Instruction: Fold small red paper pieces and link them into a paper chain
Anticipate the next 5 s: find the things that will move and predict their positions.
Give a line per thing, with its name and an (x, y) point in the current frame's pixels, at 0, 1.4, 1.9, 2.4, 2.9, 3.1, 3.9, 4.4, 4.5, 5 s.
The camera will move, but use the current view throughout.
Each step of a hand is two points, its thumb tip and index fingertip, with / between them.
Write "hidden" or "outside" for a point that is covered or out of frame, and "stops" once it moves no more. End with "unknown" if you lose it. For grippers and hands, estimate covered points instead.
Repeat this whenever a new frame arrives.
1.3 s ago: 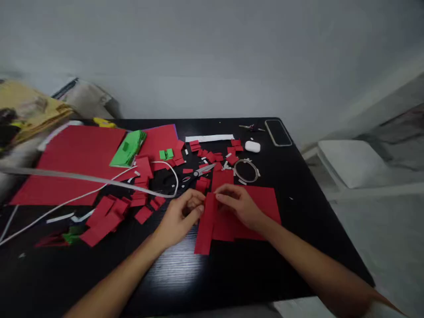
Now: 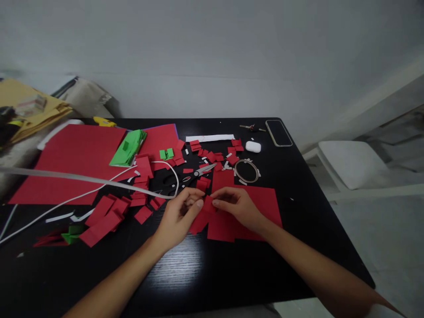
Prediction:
red paper strip: (202, 216) (210, 222) (213, 226) (210, 231) (212, 240) (210, 237) (209, 239) (208, 239) (210, 243) (207, 249)
left hand: (203, 200)/(204, 197) (206, 210)/(211, 206) (210, 211)/(211, 201) (207, 206)/(207, 208) (206, 204)/(204, 210) (206, 205)/(202, 213) (208, 204)/(204, 211) (209, 205)/(205, 212) (210, 207)/(206, 214) (210, 209)/(205, 217)
right hand: (211, 204)/(210, 199) (212, 200)/(212, 198) (212, 201)/(212, 198) (210, 206)/(212, 206) (208, 206)/(210, 207) (208, 207)/(211, 208) (206, 222)/(208, 211) (206, 222)/(209, 208) (207, 216)/(210, 211) (214, 214)/(216, 213)

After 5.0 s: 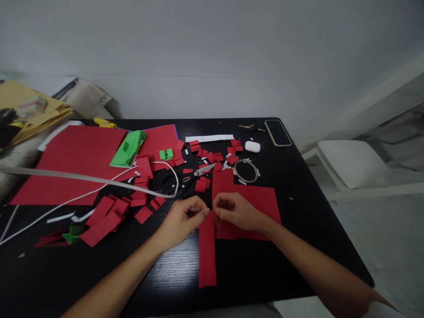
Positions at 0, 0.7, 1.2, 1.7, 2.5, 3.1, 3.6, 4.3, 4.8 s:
red paper strip: (207, 248) (214, 240) (219, 235) (219, 246) (214, 236) (205, 224) (209, 221) (211, 212) (210, 205)
left hand: (209, 208)/(204, 216) (208, 210)/(206, 215) (201, 207)/(198, 211) (210, 216)/(208, 210) (206, 208)/(211, 200) (203, 200)/(203, 202) (203, 200)/(196, 194) (203, 198)/(195, 199) (205, 202)/(206, 200)
right hand: (214, 214)/(216, 213) (209, 213)/(212, 214) (213, 207)/(215, 209) (210, 219)/(211, 218) (211, 205)/(214, 207) (215, 198)/(213, 200) (210, 204)/(214, 194) (209, 205)/(215, 202) (210, 206)/(209, 198)

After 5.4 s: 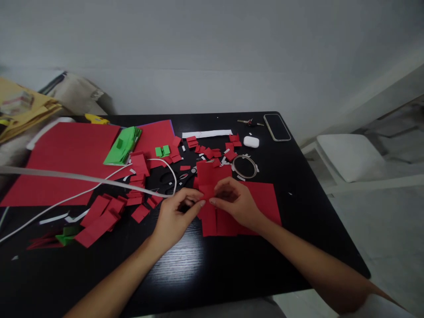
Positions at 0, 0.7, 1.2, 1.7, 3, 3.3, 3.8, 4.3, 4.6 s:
red paper strip: (207, 199) (210, 218) (210, 214) (207, 198) (208, 209) (206, 202) (203, 209) stops
right hand: (209, 202)/(216, 193) (213, 202)/(210, 200) (210, 202)/(211, 194) (208, 204)/(208, 196) (209, 201)/(208, 199) (212, 194)/(214, 194) (209, 202)/(208, 198) (211, 201)/(213, 198) (212, 197)/(212, 197)

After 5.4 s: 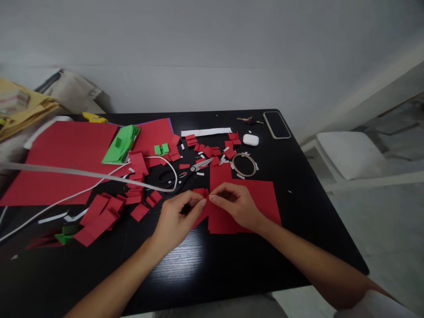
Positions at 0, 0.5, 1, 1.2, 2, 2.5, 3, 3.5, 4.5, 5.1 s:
red paper strip: (201, 211) (200, 214) (198, 226) (197, 226) (196, 224) (202, 222) (204, 219) (209, 204) (213, 210) (207, 189)
left hand: (204, 201)/(205, 205) (202, 200)/(202, 206) (205, 202)/(203, 210) (204, 200)/(202, 210) (204, 197)/(201, 207) (201, 191)/(198, 203) (202, 192)/(197, 202) (204, 194)/(196, 207) (199, 201)/(204, 196) (203, 200)/(202, 205)
right hand: (209, 197)/(210, 200) (210, 197)/(212, 201) (210, 204)/(213, 207) (213, 205)/(215, 207) (211, 203)/(215, 207) (212, 206)/(207, 196) (211, 211)/(203, 197) (208, 205)/(206, 200) (212, 201)/(209, 196) (207, 203)/(210, 203)

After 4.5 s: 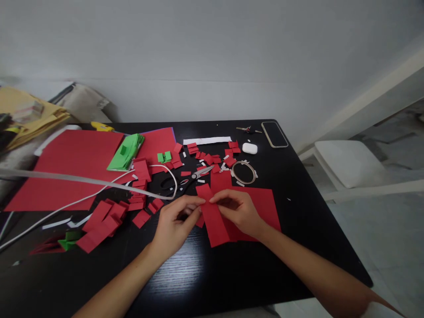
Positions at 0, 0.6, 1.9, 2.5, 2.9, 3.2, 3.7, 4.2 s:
red paper strip: (213, 217) (208, 197) (208, 203) (209, 215) (213, 215) (209, 205) (211, 213) (208, 215)
left hand: (200, 208)/(205, 203) (204, 207)/(202, 212) (204, 207)/(205, 212) (203, 205)/(205, 217) (202, 205)/(202, 216) (203, 208)/(202, 205) (199, 208)/(204, 207) (205, 212)/(201, 211)
right hand: (212, 208)/(210, 203) (207, 210)/(211, 210) (210, 208)/(213, 194) (212, 205)/(208, 196) (213, 205)/(209, 202) (209, 206)/(208, 205) (213, 204)/(210, 202) (216, 208)/(207, 210)

